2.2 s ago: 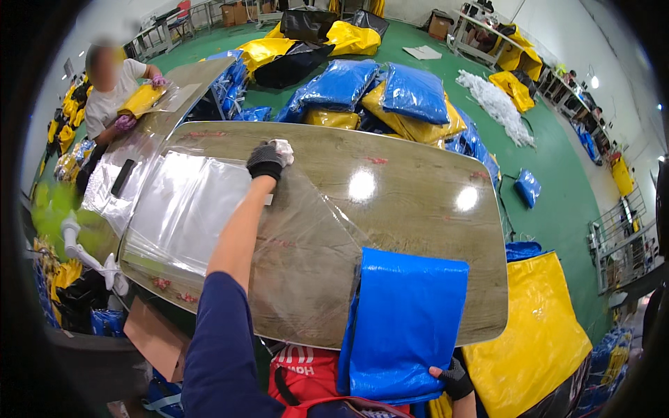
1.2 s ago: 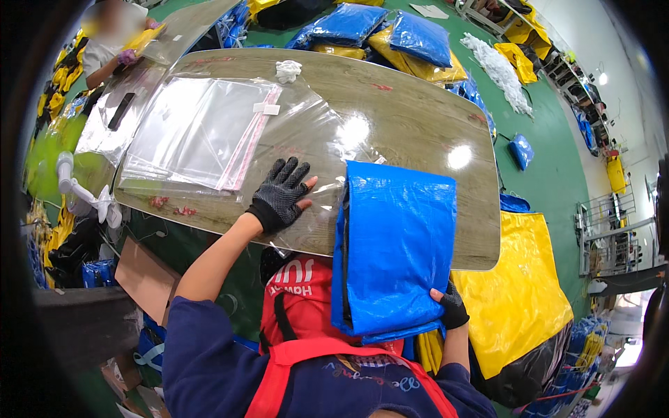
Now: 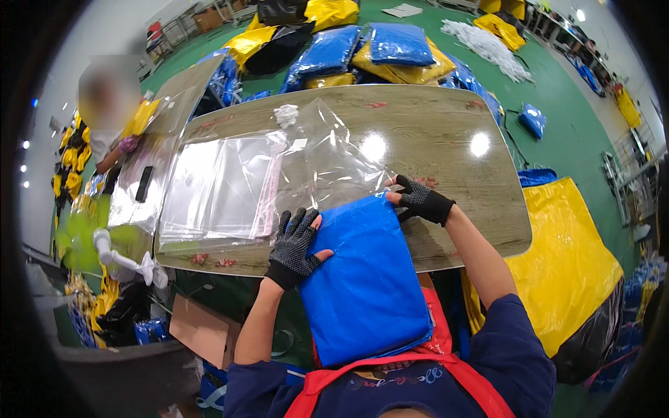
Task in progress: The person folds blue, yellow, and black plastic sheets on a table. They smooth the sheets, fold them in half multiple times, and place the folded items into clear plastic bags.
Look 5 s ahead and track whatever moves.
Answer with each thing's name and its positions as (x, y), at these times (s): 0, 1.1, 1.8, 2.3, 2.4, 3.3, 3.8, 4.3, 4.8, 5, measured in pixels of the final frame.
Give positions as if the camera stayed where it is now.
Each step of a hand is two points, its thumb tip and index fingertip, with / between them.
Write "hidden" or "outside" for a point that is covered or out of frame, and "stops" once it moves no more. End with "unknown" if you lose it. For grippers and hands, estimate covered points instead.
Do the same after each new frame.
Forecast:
folded blue plastic sheet: (364, 280) (380, 287) (400, 283) (399, 280) (404, 278) (402, 295) (403, 298) (392, 292) (403, 212) (433, 221)
clear plastic bag: (332, 162) (381, 194) (394, 209) (375, 202) (383, 197) (393, 223) (402, 271) (386, 284) (382, 205) (418, 215)
left hand: (331, 252)/(320, 215) (342, 297)/(333, 279) (358, 285)/(348, 267) (371, 273)/(369, 258) (378, 276)/(372, 260) (354, 303)/(356, 283) (360, 295)/(359, 274) (352, 353)/(349, 312) (402, 294)/(392, 275) (415, 269)/(412, 224)
right hand: (387, 191)/(389, 199) (421, 292)/(417, 275) (419, 310)/(426, 280) (429, 308)/(419, 286) (423, 322)/(417, 304) (449, 292)/(441, 263) (441, 289)/(428, 265) (425, 349)/(423, 315) (474, 243)/(481, 220) (477, 252)/(490, 227)

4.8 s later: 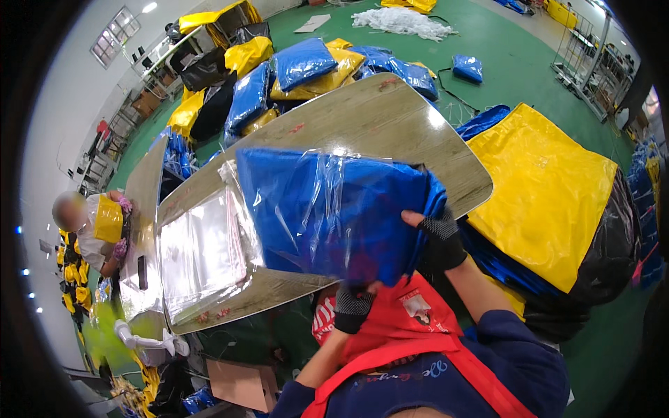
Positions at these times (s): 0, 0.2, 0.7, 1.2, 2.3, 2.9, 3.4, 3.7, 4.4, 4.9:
folded blue plastic sheet: (337, 214) (354, 211) (372, 139) (388, 175) (365, 174) (363, 245) (377, 266) (377, 258) stops
clear plastic bag: (324, 214) (344, 211) (365, 135) (380, 171) (364, 183) (363, 245) (377, 259) (374, 252) stops
left hand: (374, 285)/(359, 272) (354, 260)/(327, 223) (411, 222)/(367, 183) (389, 252)/(371, 201) (228, 180)/(255, 166) (283, 173)/(296, 178) (320, 205)/(309, 199) (358, 191)/(350, 180) (306, 209)/(288, 208) (302, 203)/(308, 202)
right hand: (407, 215)/(413, 190) (411, 222)/(417, 193) (460, 188)/(450, 171) (431, 196)/(442, 164) (456, 116)/(449, 105) (400, 120)/(393, 128) (390, 163)/(395, 156) (410, 151)/(401, 172) (340, 216)/(340, 200) (307, 199)/(308, 196)

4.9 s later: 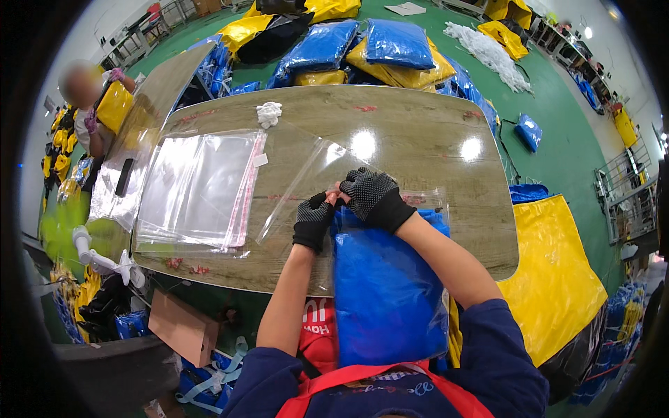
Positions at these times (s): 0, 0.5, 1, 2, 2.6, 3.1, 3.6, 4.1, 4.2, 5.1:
folded blue plastic sheet: (389, 287) (391, 278) (387, 275) (416, 294) (410, 325) (359, 33) hidden hidden hidden hidden
clear plastic bag: (389, 280) (391, 278) (386, 278) (416, 294) (410, 325) (359, 33) hidden hidden hidden hidden
yellow and black plastic sheet: (552, 287) (552, 287) (552, 287) (552, 287) (552, 287) (552, 287) (548, 297) (557, 287) (558, 282) (424, 253)
left hand: (336, 195)/(341, 195) (311, 194)/(327, 197) (282, 195)/(291, 187) (388, 242)/(393, 205) (391, 301)/(385, 259) (272, 27)/(269, 29) (375, 242)/(375, 222) (348, 298)/(352, 292) (344, 298)/(348, 293) (238, 143)/(231, 122)
right hand: (348, 197)/(350, 194) (472, 83)/(471, 82) (481, 177)/(460, 172) (477, 279)/(477, 265) (441, 312)/(444, 268) (477, 280)/(490, 275) (498, 248)/(500, 252) (514, 251)/(521, 247) (528, 244)/(534, 242) (304, 326)/(292, 314)

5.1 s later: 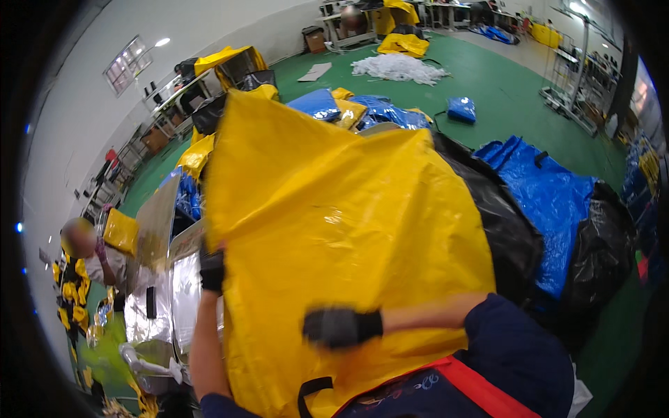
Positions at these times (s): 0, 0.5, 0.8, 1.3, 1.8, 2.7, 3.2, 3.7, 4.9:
yellow and black plastic sheet: (361, 246) (344, 234) (323, 239) (315, 220) (308, 210) (312, 261) (293, 287) (296, 294) (359, 206)
left hand: (222, 243)/(211, 231) (210, 282)/(190, 269) (341, 267)/(329, 243) (371, 273)/(377, 254) (374, 265)/(379, 246) (293, 288)/(279, 273) (230, 400)/(220, 396) (284, 307)/(265, 293) (327, 275)/(314, 250)
right hand: (322, 350)/(310, 345) (455, 140)/(464, 134) (444, 164)/(444, 152) (362, 135)/(365, 133) (343, 131)/(343, 128) (386, 279)/(386, 260) (409, 267)/(401, 264) (409, 261)/(408, 257) (420, 188)/(412, 177)

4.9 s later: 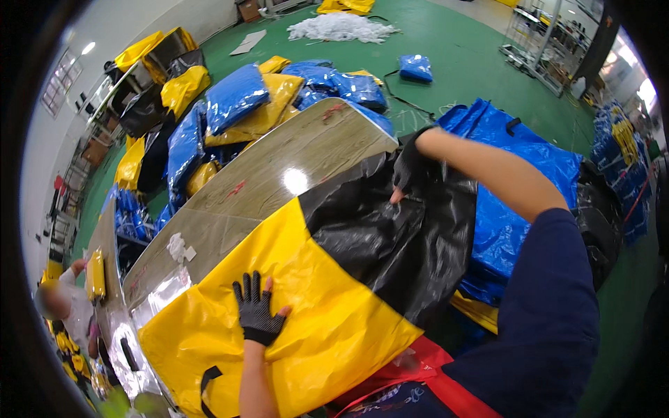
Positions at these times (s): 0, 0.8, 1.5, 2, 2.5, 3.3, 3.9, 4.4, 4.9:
yellow and black plastic sheet: (314, 287) (328, 282) (338, 292) (331, 296) (303, 302) (268, 329) (288, 315) (309, 306) (345, 281)
left hand: (290, 308)/(270, 280) (290, 256)/(279, 229) (287, 238)/(272, 217) (348, 306)/(341, 278) (313, 318)/(314, 300) (170, 410)/(167, 401) (168, 371)/(166, 366) (169, 357)/(153, 358) (349, 278)/(332, 247)
right hand: (396, 197)/(382, 174) (424, 145)/(419, 126) (415, 258)/(397, 223) (429, 300)/(415, 292) (383, 232)/(369, 220) (393, 212)/(389, 197) (392, 209)/(400, 194) (386, 211)/(389, 191) (417, 196)/(432, 186)

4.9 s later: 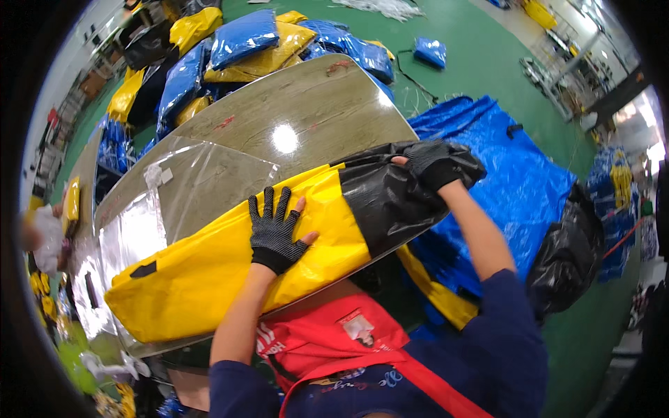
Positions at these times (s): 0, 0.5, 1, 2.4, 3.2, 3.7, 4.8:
yellow and black plastic sheet: (308, 235) (289, 234) (221, 278) (289, 221) (313, 249) (332, 246) (332, 218)
clear plastic bag: (134, 235) (134, 235) (134, 235) (134, 235) (134, 235) (134, 235) (187, 219)
left hand: (312, 232)/(299, 197) (355, 218)/(341, 181) (330, 338)/(337, 317) (332, 208)/(320, 187) (351, 217)/(336, 177) (337, 206)/(337, 172) (197, 223)/(186, 201)
right hand: (395, 160)/(412, 156) (458, 184)/(453, 175) (284, 278)/(260, 266) (240, 280)/(237, 265) (377, 246)/(388, 212) (365, 179)/(366, 160) (389, 241)/(381, 223)

